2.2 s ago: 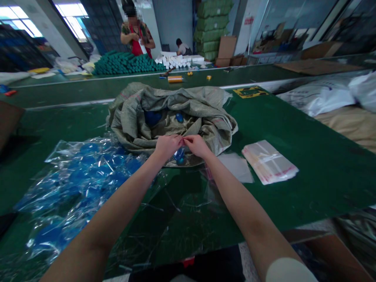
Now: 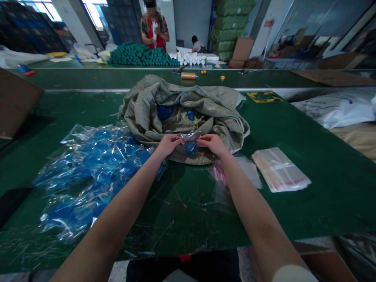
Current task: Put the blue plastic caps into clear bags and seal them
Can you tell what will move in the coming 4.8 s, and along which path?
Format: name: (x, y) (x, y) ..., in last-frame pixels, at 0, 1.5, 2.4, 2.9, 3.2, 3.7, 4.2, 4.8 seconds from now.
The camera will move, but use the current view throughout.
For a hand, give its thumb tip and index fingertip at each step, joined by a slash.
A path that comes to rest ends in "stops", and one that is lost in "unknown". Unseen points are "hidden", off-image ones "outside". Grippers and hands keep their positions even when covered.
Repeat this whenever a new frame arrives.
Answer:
clear bag with blue cap inside: (190, 146) (192, 140) (193, 139) (194, 138) (193, 139) (193, 142) stops
left hand: (184, 140)/(184, 143) (185, 138)/(183, 137) (185, 135)/(184, 130) (186, 135)/(187, 132) (186, 135)/(186, 132) (184, 139)/(185, 139) (184, 140)/(184, 140) (188, 144)/(185, 142)
right hand: (197, 142)/(198, 140) (199, 136)/(201, 135) (199, 136)/(200, 133) (201, 137)/(202, 136) (201, 136)/(202, 135) (201, 140)/(202, 140) (202, 140)/(202, 141) (197, 142)/(198, 140)

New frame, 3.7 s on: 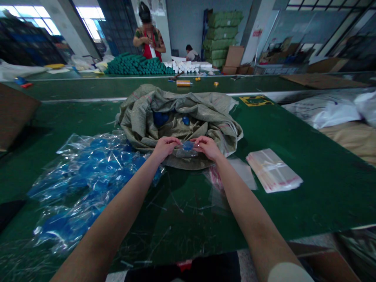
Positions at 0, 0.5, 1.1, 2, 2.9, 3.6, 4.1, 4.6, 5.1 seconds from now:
clear bag with blue cap inside: (187, 146) (187, 147) (187, 149) (187, 151) (187, 150) (181, 148) (181, 145) (179, 147) (178, 147)
left hand: (178, 144)/(180, 144) (179, 145)/(179, 145) (183, 149)/(181, 147) (182, 148)/(177, 144) (185, 153)/(180, 151) (175, 148)/(171, 149) (174, 151)/(174, 150) (171, 149)/(172, 150) (171, 149)/(171, 149)
right hand: (195, 145)/(197, 144) (197, 145)/(196, 146) (192, 146)/(193, 145) (194, 150)/(195, 150) (192, 150)/(194, 149) (187, 145)/(188, 145) (186, 142)/(190, 141) (184, 144)/(188, 143) (185, 145)/(188, 143)

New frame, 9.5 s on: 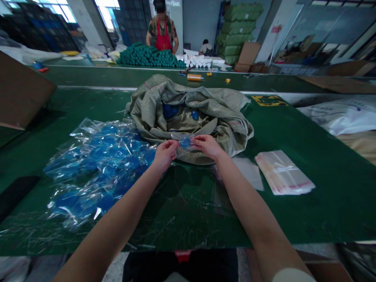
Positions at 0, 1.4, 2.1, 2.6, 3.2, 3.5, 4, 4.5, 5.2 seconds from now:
clear bag with blue cap inside: (185, 143) (177, 142) (158, 162) stops
blue plastic cap: hidden hidden hidden hidden hidden (185, 110) (196, 173) stops
clear self-seal bag: hidden hidden hidden hidden (235, 175) (237, 174) (230, 157) (197, 153) (195, 155)
left hand: (179, 142)/(177, 145) (168, 137)/(166, 140) (152, 164)/(152, 159) (220, 196)/(221, 194) (189, 106)/(181, 107) (196, 110)/(192, 116) (192, 177)/(201, 166) (193, 154)/(192, 155) (189, 148)/(187, 151)
right hand: (191, 141)/(192, 141) (195, 136)/(196, 137) (209, 124)/(208, 126) (251, 112)/(248, 116) (238, 168)/(238, 166) (242, 163)/(239, 166) (238, 156)/(234, 160) (204, 149)/(202, 155) (203, 148)/(202, 150)

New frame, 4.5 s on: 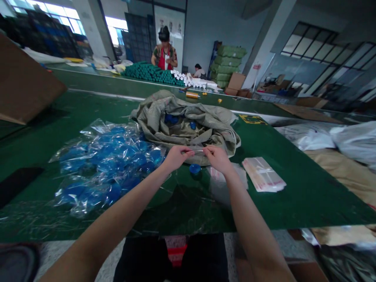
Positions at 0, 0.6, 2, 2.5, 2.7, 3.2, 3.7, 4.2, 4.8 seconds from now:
clear self-seal bag: (197, 153) (197, 153) (205, 161) (206, 162) (206, 161) (206, 161) (202, 148) (205, 152) (204, 154)
left hand: (194, 153)/(193, 155) (192, 148)/(190, 151) (200, 150)/(201, 152) (201, 148)/(202, 150) (202, 148)/(203, 150) (201, 153)/(202, 148) (195, 144)/(195, 146) (202, 150)/(202, 147) (204, 152)/(203, 149)
right hand: (203, 150)/(201, 155) (203, 148)/(202, 150) (203, 151)/(201, 153) (204, 150)/(202, 152) (204, 150)/(202, 152) (205, 150)/(203, 151) (206, 149)/(206, 148) (207, 148)/(204, 149) (207, 148)/(203, 151)

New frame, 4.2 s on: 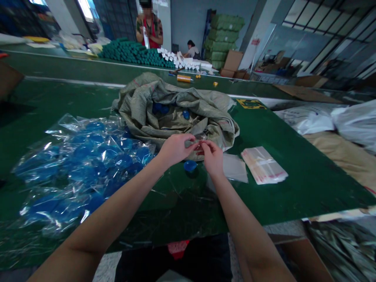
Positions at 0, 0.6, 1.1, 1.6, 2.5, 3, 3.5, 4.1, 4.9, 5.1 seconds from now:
blue plastic cap: (190, 166) (190, 166) (190, 166) (190, 166) (190, 166) (190, 166) (190, 166) (191, 167) (204, 152) (205, 161)
clear self-seal bag: (200, 147) (199, 149) (198, 149) (198, 149) (195, 144) (192, 134) (191, 145) (195, 144) stops
left hand: (197, 145)/(197, 141) (199, 148)/(198, 144) (196, 142)/(198, 146) (196, 145)/(198, 144) (188, 139)/(186, 143) (183, 134)/(180, 139) (185, 143)/(185, 145) (187, 143)/(187, 146) (193, 144)/(190, 146) (192, 143)/(189, 145)
right hand: (202, 142)/(199, 144) (203, 143)/(198, 145) (196, 145)/(198, 143) (200, 144)/(198, 144) (202, 143)/(203, 146) (202, 138)/(202, 140) (197, 150)/(198, 152) (193, 172)/(189, 160) (202, 159)/(206, 144) (206, 169)/(206, 152)

